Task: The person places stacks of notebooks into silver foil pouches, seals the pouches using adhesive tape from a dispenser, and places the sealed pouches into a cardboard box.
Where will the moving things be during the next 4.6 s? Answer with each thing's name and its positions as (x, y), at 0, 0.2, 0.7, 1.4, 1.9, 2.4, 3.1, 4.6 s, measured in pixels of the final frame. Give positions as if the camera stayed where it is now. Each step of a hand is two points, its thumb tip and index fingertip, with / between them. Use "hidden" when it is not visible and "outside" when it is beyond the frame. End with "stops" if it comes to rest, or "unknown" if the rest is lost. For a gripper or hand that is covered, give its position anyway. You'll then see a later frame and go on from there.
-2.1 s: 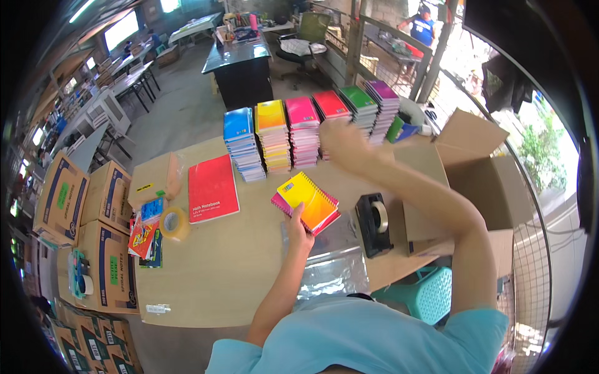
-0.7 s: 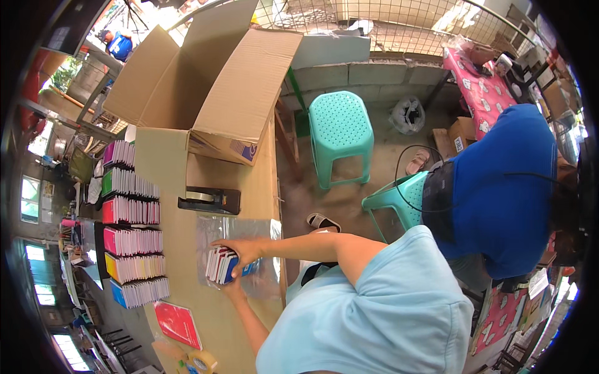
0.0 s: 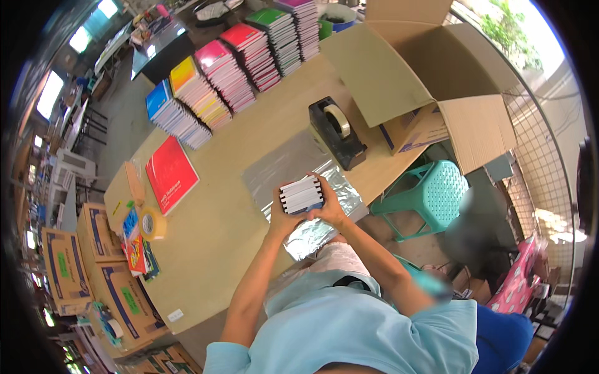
stack of small spiral notebooks: (301, 195) (308, 196) (307, 192) (296, 189) (291, 186) (291, 186) (291, 186) (293, 190)
left hand: (316, 215)/(292, 185) (322, 211)/(294, 184) (316, 209)/(294, 186) (287, 229)/(252, 195) (283, 228)/(257, 208) (289, 229)/(277, 209) (303, 236)/(303, 236) (332, 217)/(318, 192)
right hand: (305, 220)/(311, 175) (309, 220)/(314, 176) (308, 214)/(310, 177) (288, 199)/(288, 180) (313, 165)/(317, 157) (316, 199)/(320, 184) (330, 230)/(323, 216) (280, 171)/(296, 172)

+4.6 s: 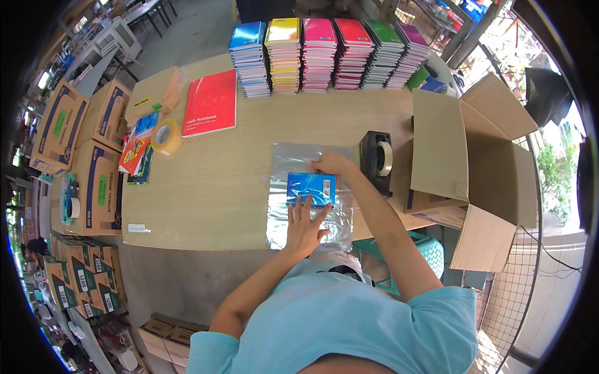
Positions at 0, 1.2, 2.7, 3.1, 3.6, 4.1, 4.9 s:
left hand: (328, 231)/(331, 205) (327, 216)/(322, 193) (317, 207)/(314, 188) (323, 207)/(315, 183) (300, 205)/(310, 194) stops
right hand: (308, 165)/(319, 174) (317, 182)/(313, 177) (319, 193)/(317, 188) (316, 196)/(314, 194) (314, 211)/(314, 193) (378, 194)/(386, 190) (315, 190)/(321, 187)

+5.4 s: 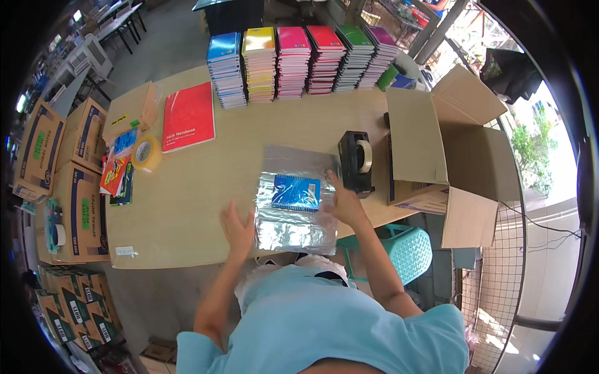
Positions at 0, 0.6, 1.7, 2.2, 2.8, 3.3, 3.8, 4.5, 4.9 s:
left hand: (249, 211)/(234, 197) (304, 221)/(280, 189) (277, 217)/(293, 197) (272, 219)/(299, 203) (272, 212)/(303, 206) (306, 226)/(296, 202) (301, 210)/(295, 205) (296, 197)/(291, 175) (297, 201)/(299, 195)
right hand: (318, 211)/(327, 174) (297, 213)/(313, 178) (315, 197)/(317, 191) (316, 197)/(317, 191) (298, 199)/(302, 155) (297, 198)/(308, 148) (295, 197)/(304, 149) (303, 194)/(301, 162) (320, 211)/(316, 203)

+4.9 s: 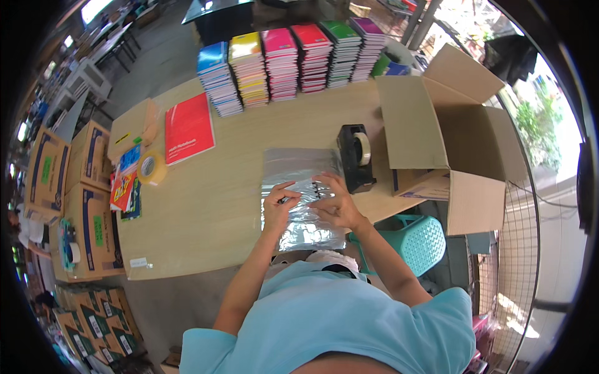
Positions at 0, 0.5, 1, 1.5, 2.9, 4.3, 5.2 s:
left hand: (298, 201)/(299, 195) (298, 200)/(299, 196) (301, 198)/(302, 196) (301, 202)/(302, 199) (277, 209)/(290, 185) (295, 238)/(306, 210) (306, 225)/(309, 208)
right hand: (320, 209)/(315, 201) (370, 186)/(370, 190) (368, 193)/(363, 197) (322, 193)/(320, 204) (324, 216)/(317, 184) (333, 208)/(325, 205) (302, 201)/(297, 168)

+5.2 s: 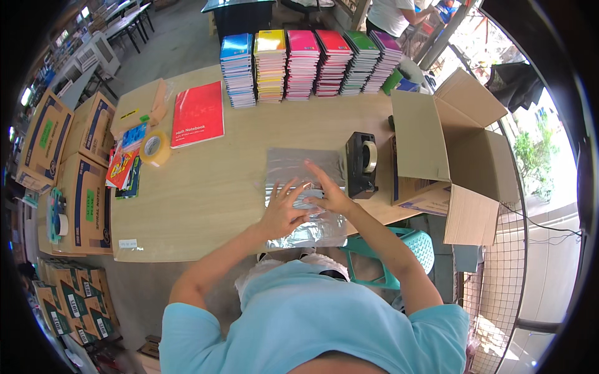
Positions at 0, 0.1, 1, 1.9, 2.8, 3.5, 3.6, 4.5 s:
stack of small spiral notebooks: (309, 197) (308, 197) (304, 196) (310, 200) (312, 203) (307, 209) (331, 214) (432, 166)
shiny silvery plastic wrapper: (309, 197) (308, 197) (304, 196) (310, 200) (312, 203) (307, 209) (331, 214) (432, 166)
left hand: (308, 222)/(313, 206) (300, 219)/(303, 203) (304, 201)/(288, 179) (307, 204)/(306, 200) (311, 207)/(309, 206) (313, 247)/(337, 240) (323, 260)/(354, 261) (294, 244)/(287, 209)
right hand: (307, 198)/(306, 165) (308, 200)/(309, 162) (310, 193)/(312, 168) (362, 189)/(365, 182) (314, 206)/(317, 219) (347, 208)/(324, 211) (350, 214)/(327, 216) (437, 182)/(438, 157)

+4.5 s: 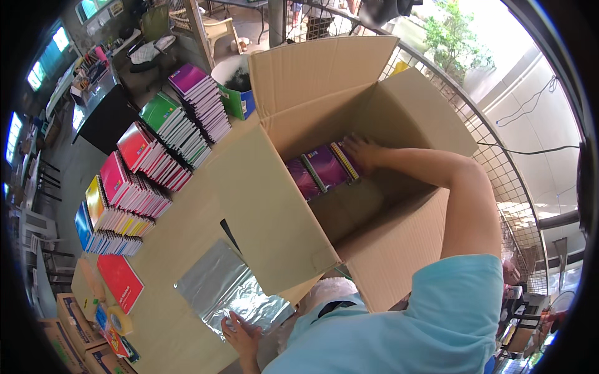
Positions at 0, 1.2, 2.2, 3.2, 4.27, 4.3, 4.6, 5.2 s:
blue spiral notebook: (82, 224) (82, 224) (106, 265) hidden hidden hidden hidden hidden
yellow spiral notebook: (95, 198) (95, 198) (90, 200) (142, 284) (138, 257) (137, 260) hidden hidden
green spiral notebook: (158, 110) (158, 110) (158, 110) (158, 110) (134, 121) (127, 142) (153, 267) (149, 267)
left hand: (259, 331)/(230, 314) (155, 296)/(140, 288) (102, 267)/(97, 258) (144, 274)/(159, 262) (140, 260)/(135, 244) (139, 261)/(134, 246) (145, 268)/(145, 258) (143, 266)/(139, 255)
right hand: (362, 175)/(346, 145) (186, 315)/(161, 286) (109, 229)/(102, 208) (144, 260)/(132, 272) (136, 130)/(148, 115) (130, 147)/(142, 131) (141, 219)/(140, 200) (127, 156)/(133, 146)

